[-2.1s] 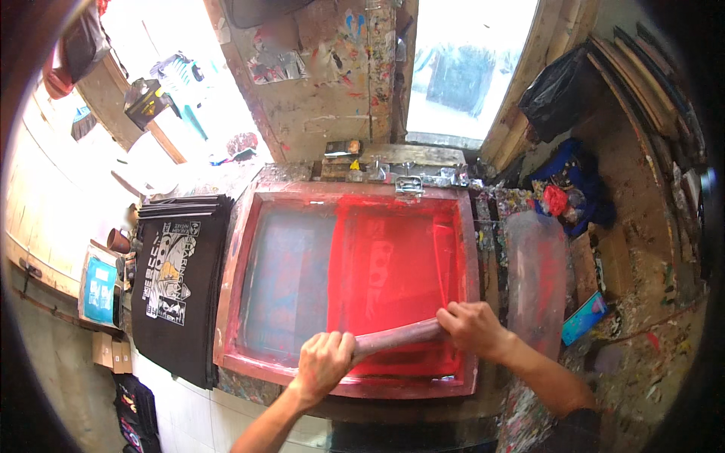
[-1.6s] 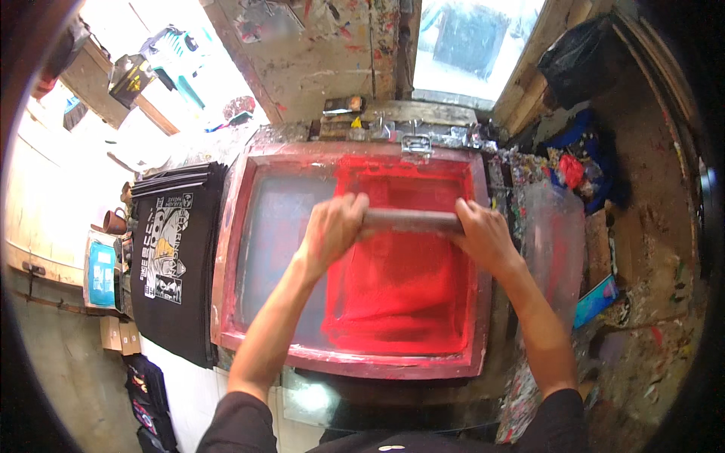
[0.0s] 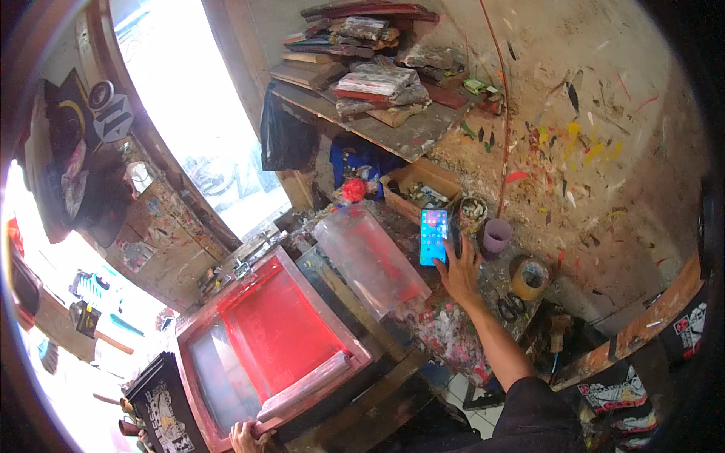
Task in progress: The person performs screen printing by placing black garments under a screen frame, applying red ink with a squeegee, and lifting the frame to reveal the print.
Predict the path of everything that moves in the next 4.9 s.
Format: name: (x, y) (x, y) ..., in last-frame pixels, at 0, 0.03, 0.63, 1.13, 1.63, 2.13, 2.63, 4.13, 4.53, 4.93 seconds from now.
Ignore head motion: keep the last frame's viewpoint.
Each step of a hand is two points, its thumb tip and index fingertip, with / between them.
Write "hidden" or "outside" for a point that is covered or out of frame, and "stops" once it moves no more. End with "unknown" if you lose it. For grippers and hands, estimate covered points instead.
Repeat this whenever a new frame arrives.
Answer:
wooden squeegee: (306, 385) (306, 385) (306, 368) (180, 216) (166, 190) (182, 197) (186, 180) hidden (162, 171) (166, 169)
wooden screen printing frame: (263, 345) (263, 347) (231, 360) (167, 295) (164, 283) (162, 287) (169, 273) (163, 267) (157, 266) (168, 263)
black printed fabric piece: hidden hidden hidden (284, 351) (217, 410) (174, 436) (174, 436) hidden hidden hidden
black printed fabric piece: (168, 413) (168, 413) (168, 413) (168, 413) (168, 413) hidden hidden (182, 436) outside (211, 399)
left hand: (271, 432)/(255, 427) (272, 433)/(256, 427) (245, 429)/(232, 425) (221, 338)/(206, 330) (174, 443)/(175, 444) (249, 392)/(224, 379) (261, 393)/(233, 386) (150, 395)/(148, 387) (115, 452)/(107, 442) (188, 366)/(183, 359)
right hand: (435, 261)/(444, 241) (435, 260)/(444, 240) (272, 400)/(273, 367) (137, 254)/(168, 221) (128, 219)/(162, 195) (125, 233)/(159, 213) (137, 214)/(166, 189) (132, 191)/(163, 177) (120, 215)/(134, 187) (119, 233)/(133, 205)

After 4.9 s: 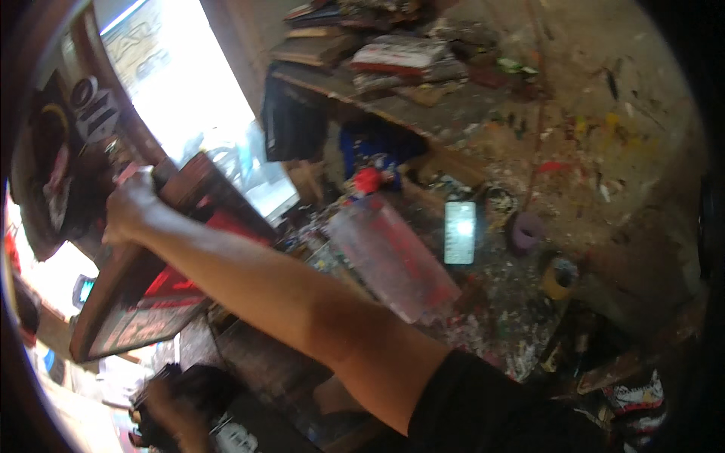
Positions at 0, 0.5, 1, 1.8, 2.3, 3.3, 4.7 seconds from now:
wooden squeegee: (140, 178) (146, 176) (153, 173) (127, 210) (121, 213) hidden (207, 355)
wooden screen printing frame: (164, 272) (173, 274) (168, 267) (153, 283) (160, 285) (160, 293) (209, 359)
clear plastic alignment sheet: (391, 258) (391, 258) (330, 315) (325, 329) (328, 329) (331, 328) (396, 248)
black printed fabric piece: (221, 419) (270, 369) (283, 370) (297, 358) (298, 358) (296, 365) (306, 397)
left hand: (194, 384)/(188, 377) (343, 322)/(334, 303) (304, 396)/(285, 374) (323, 391)/(302, 371) (295, 407)/(270, 385) (292, 408)/(267, 385) (189, 417)/(175, 410)
right hand: (106, 243)/(120, 209) (111, 244)/(129, 215) (111, 227)/(121, 200) (109, 235)/(130, 198) (111, 219)/(133, 189) (106, 213)/(125, 184) (188, 373)/(201, 335)

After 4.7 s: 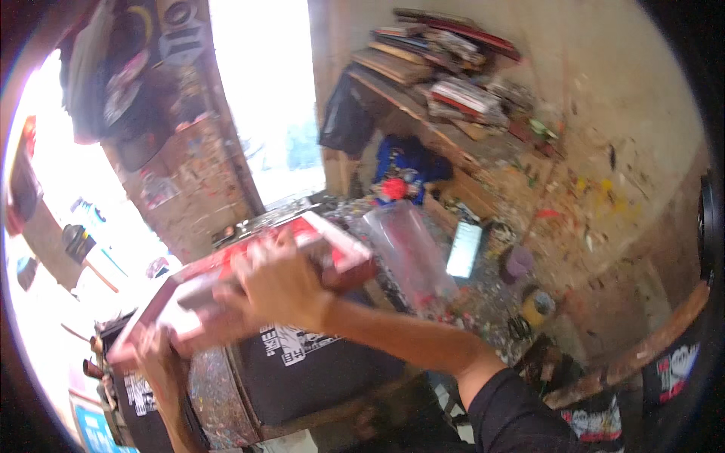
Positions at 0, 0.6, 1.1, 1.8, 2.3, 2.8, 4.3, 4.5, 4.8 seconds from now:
wooden squeegee: (249, 280) (322, 362) (315, 341) (281, 254) (332, 363) (254, 258) (201, 165) (218, 160) (203, 139)
wooden screen printing frame: (238, 289) (259, 327) (264, 328) (268, 326) (272, 324) (214, 288) (193, 230) (207, 221) (205, 208)
clear plastic alignment sheet: (410, 255) (410, 255) (410, 255) (410, 255) (410, 255) (410, 255) (410, 255) (376, 266) (332, 297)
left hand: (183, 345)/(171, 333) (278, 412)/(260, 400) (277, 412)/(260, 399) (278, 422)/(262, 404) (281, 412)/(261, 400) (211, 338)/(184, 337) (427, 325)/(420, 297) (393, 318)/(384, 295) (305, 355)/(290, 325)
right hand: (224, 291)/(248, 262) (322, 363)/(323, 360) (314, 351)/(319, 339) (283, 257)/(283, 251) (330, 367)/(330, 358) (238, 280)/(272, 244) (189, 177)/(232, 154) (197, 177)/(239, 157) (187, 152)/(215, 129)

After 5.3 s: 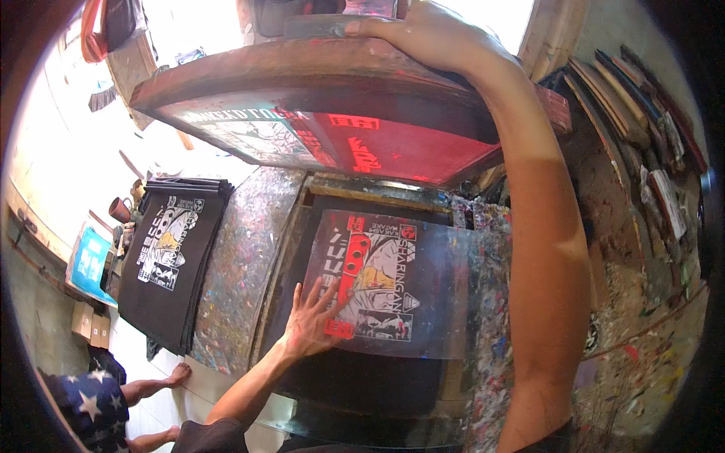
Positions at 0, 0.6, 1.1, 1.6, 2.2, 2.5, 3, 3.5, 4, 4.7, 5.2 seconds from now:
wooden squeegee: (368, 27) (357, 27) hidden hidden hidden hidden hidden hidden (360, 302) (360, 338) (368, 256)
wooden screen printing frame: (334, 119) (327, 124) (327, 132) (324, 140) (320, 122) (322, 119) (319, 115) (325, 128) (317, 256) (325, 276) (315, 270)
clear plastic alignment sheet: (403, 282) (399, 284) (385, 285) (378, 282) (386, 284) (387, 284) (389, 284) (393, 288) (470, 291) stops
black printed fabric piece: (364, 303) (365, 305) (357, 302) (350, 299) (357, 297) (357, 297) (358, 296) (356, 300) (308, 370) stops
right hand: (348, 20)/(392, 29) (351, 23)/outside (369, 15)/(415, 27) (372, 18)/(418, 18) (361, 17)/(402, 29) (365, 16)/(399, 29) (365, 16)/(401, 24) (345, 21)/(377, 21) (339, 315)/(380, 293) (355, 341)/(358, 335) (362, 258)/(368, 256)

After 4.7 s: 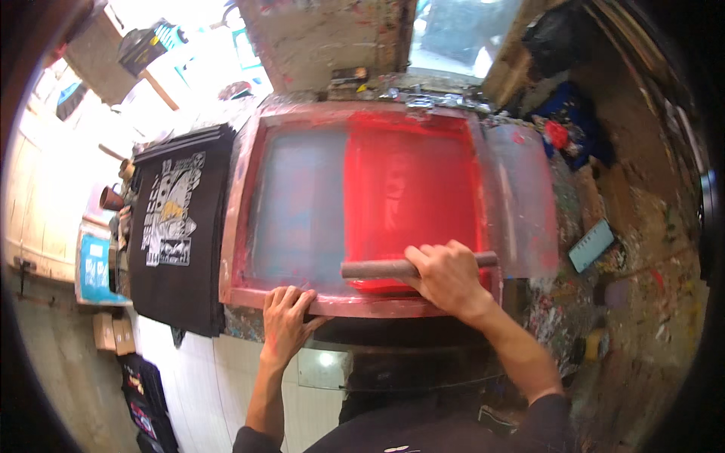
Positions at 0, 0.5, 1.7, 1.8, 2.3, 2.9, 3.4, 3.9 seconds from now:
wooden squeegee: (417, 267) (405, 176) (424, 280) (421, 282) (461, 60) outside outside outside
wooden screen printing frame: (360, 206) (349, 201) (344, 199) (342, 201) (314, 111) (323, 15) (367, 10) (393, 20)
black printed fabric piece: (417, 317) (417, 317) (417, 317) (417, 317) (417, 317) (392, 205) (271, 220) (173, 271)
left hand: (326, 318)/(312, 296) (326, 318)/(312, 297) (327, 305)/(317, 285) (325, 303)/(314, 285) (416, 210)/(396, 185) (343, 130)/(339, 116) (144, 188)/(144, 188) (533, 290)/(549, 254)
right hand: (411, 271)/(414, 264) (399, 179)/(406, 176) (411, 294)/(422, 274) (409, 294)/(420, 274) (452, 45)/(501, 39) outside outside outside

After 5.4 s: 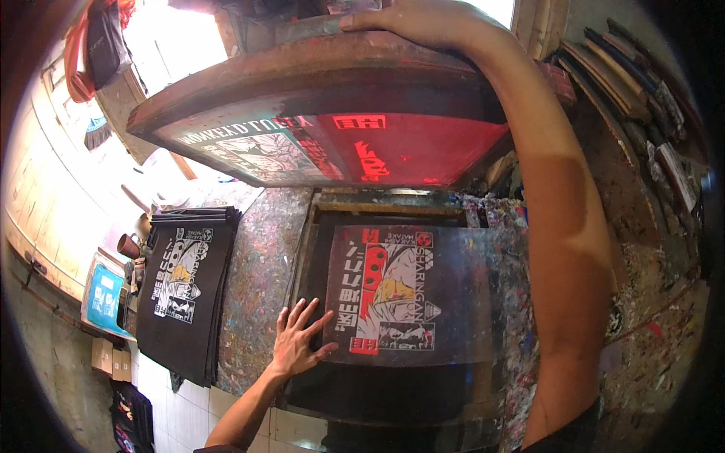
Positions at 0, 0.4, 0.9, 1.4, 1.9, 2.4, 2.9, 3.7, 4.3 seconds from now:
wooden squeegee: (362, 23) (362, 24) hidden hidden hidden (389, 328) (395, 298) (394, 367) (387, 158)
wooden screen printing frame: (334, 125) (334, 122) (323, 127) (324, 151) (325, 137) (346, 288) (344, 291) (347, 293) (300, 227)
clear plastic alignment sheet: (413, 294) (414, 294) (413, 293) (399, 295) (427, 293) (527, 307) stops
left hand: (337, 349)/(329, 312) (340, 354)/(332, 313) (344, 353)/(336, 312) (341, 353)/(332, 312) (396, 344)/(393, 316) (270, 338)/(267, 331) (316, 386)/(303, 370) (311, 384)/(300, 366) (397, 349)/(394, 318)
right hand: (346, 24)/(379, 17) (338, 23)/(347, 4) (345, 13)/(350, 3) (356, 20)/(375, 8) (338, 34)/(363, 15) (355, 342)/(385, 311) (394, 302)/(398, 301) (383, 375)/(400, 365) (363, 187)/(426, 141)

